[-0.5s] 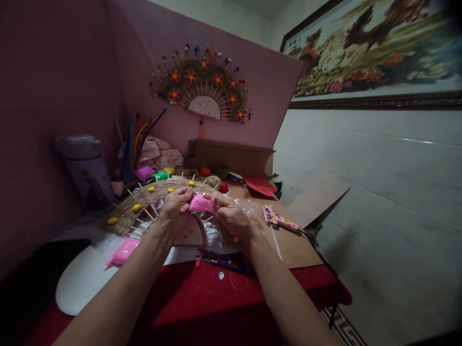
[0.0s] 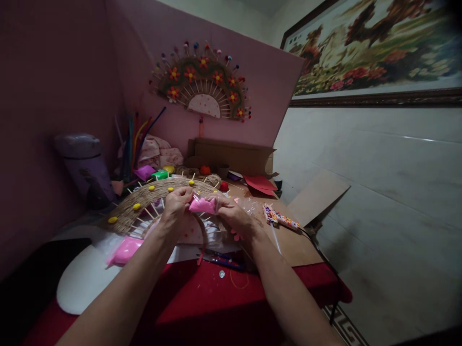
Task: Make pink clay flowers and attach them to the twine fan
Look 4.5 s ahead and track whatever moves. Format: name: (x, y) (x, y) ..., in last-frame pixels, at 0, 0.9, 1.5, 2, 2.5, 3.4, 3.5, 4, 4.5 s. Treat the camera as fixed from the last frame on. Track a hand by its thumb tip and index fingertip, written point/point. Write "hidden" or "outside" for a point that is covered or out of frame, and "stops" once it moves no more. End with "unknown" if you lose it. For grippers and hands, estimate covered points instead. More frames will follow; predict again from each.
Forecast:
right hand: (216, 213)/(208, 212) (212, 209)/(205, 209) (207, 212)/(191, 200) (206, 209)/(197, 205) (205, 211)/(199, 200) (208, 207)/(199, 202) (207, 207)/(199, 197) (202, 212)/(198, 212) (209, 207)/(211, 212)

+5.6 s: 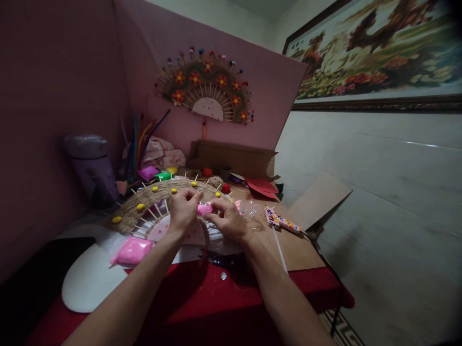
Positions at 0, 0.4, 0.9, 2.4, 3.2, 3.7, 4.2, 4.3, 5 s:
pink clay in clear plastic wrapper: (204, 209) (217, 197) (219, 195) (209, 202) stops
left hand: (203, 192)/(200, 199) (212, 192)/(213, 189) (207, 194)/(209, 197) (205, 191)/(199, 194) (204, 189)/(199, 195) (207, 192)/(202, 198) stops
right hand: (203, 214)/(209, 216) (217, 196)/(214, 199) (221, 195)/(219, 197) (216, 205)/(212, 197) (211, 211)/(211, 211) (211, 206)/(211, 211) (208, 211)/(207, 211) (207, 211)/(206, 210) (204, 210)/(201, 206)

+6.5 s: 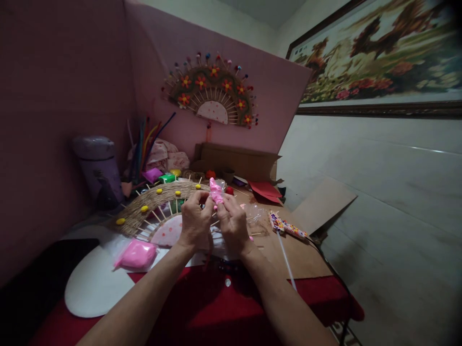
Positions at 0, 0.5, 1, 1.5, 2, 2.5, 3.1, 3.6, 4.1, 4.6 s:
pink clay in clear plastic wrapper: (216, 192) (215, 194) (216, 195) (220, 198) (224, 196) (221, 201) (223, 202) stops
left hand: (213, 197)/(213, 199) (214, 200)/(211, 202) (214, 202)/(212, 198) (219, 202)/(209, 197) (225, 201)/(218, 194) (218, 195)/(220, 196) stops
right hand: (221, 204)/(211, 196) (221, 206)/(223, 195) (224, 206)/(219, 198) (225, 200)/(229, 196) (229, 196)/(230, 195) (227, 198)/(223, 200) (229, 195)/(226, 201) (228, 196)/(225, 199) (227, 198)/(223, 195) (229, 197)/(223, 201)

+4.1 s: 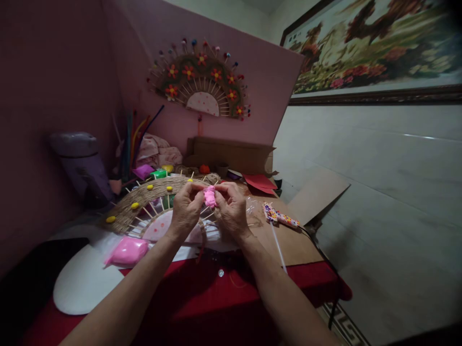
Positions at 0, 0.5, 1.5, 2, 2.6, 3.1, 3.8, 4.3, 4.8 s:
right hand: (217, 192)/(213, 189) (219, 190)/(214, 194) (219, 189)/(216, 192) (224, 190)/(221, 191) (218, 194)/(215, 192) (213, 197)/(213, 195) (213, 193)/(213, 190) (214, 195)/(211, 196) (212, 200)/(210, 202)

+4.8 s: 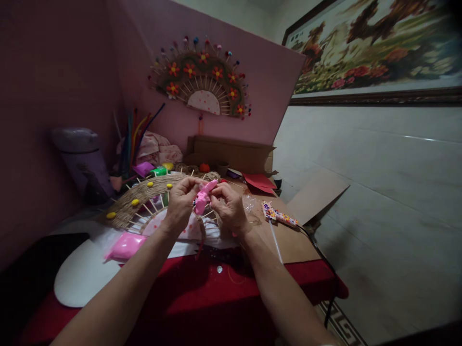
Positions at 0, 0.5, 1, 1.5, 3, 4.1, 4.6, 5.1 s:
pink clay in clear plastic wrapper: (204, 196) (210, 196) (211, 196) (210, 201) (203, 198) (205, 199) (221, 196) (214, 190)
left hand: (207, 184)/(205, 187) (209, 188)/(209, 183) (208, 190)/(212, 189) (209, 190)/(205, 195) (208, 191)/(202, 192) (205, 190)/(201, 188) (207, 190)/(203, 183) (203, 186)/(198, 178)
right hand: (212, 197)/(210, 199) (215, 193)/(211, 189) (217, 193)/(211, 191) (215, 193)/(208, 193) (211, 197)/(211, 193) (210, 196)/(207, 194) (211, 196)/(209, 193) (214, 190)/(211, 183)

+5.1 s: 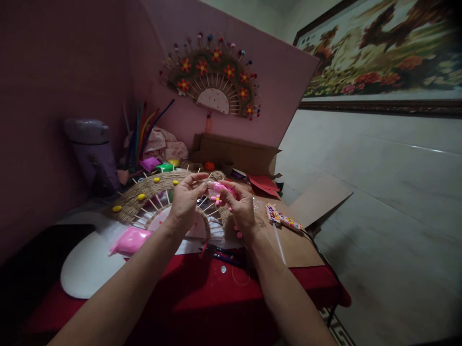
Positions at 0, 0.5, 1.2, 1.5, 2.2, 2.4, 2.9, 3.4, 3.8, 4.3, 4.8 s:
pink clay in clear plastic wrapper: (223, 189) (217, 192) (221, 191) (222, 191) (224, 193) (224, 195) (228, 198) (226, 203) (223, 196) stops
left hand: (213, 184)/(207, 177) (213, 187)/(203, 181) (216, 189)/(206, 179) (216, 188)/(209, 176) (211, 187)/(210, 176) (212, 186)/(210, 176) (222, 196)/(220, 179) (219, 193)/(216, 179) (214, 192)/(213, 178) stops
right hand: (223, 189)/(219, 182) (222, 189)/(218, 187) (229, 185)/(222, 189) (228, 186)/(223, 186) (221, 193)/(222, 190) (218, 193)/(222, 190) (229, 187)/(230, 187) (226, 190)/(225, 192) (216, 195)/(219, 190) (217, 200)/(219, 191) (219, 196)/(219, 189)

